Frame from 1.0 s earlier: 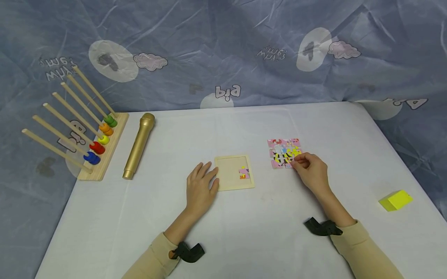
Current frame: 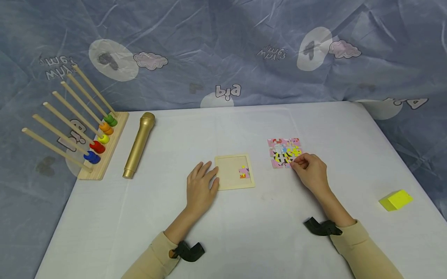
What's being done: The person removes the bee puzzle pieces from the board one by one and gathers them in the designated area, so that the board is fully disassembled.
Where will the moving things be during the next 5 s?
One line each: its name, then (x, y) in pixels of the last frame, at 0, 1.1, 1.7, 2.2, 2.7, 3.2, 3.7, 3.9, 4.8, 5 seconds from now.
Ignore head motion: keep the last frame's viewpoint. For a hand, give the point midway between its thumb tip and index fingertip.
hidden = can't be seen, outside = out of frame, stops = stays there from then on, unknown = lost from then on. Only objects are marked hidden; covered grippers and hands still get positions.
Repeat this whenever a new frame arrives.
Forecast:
pink puzzle piece with orange patch: (244, 174) (244, 174) (244, 174) (244, 172) (244, 173) (244, 172) (242, 174) (243, 171) (302, 156) (304, 158)
right hand: (300, 164) (290, 157) (248, 171) (249, 173) (250, 175) (251, 174) (250, 173) (251, 169) (310, 154) (312, 154)

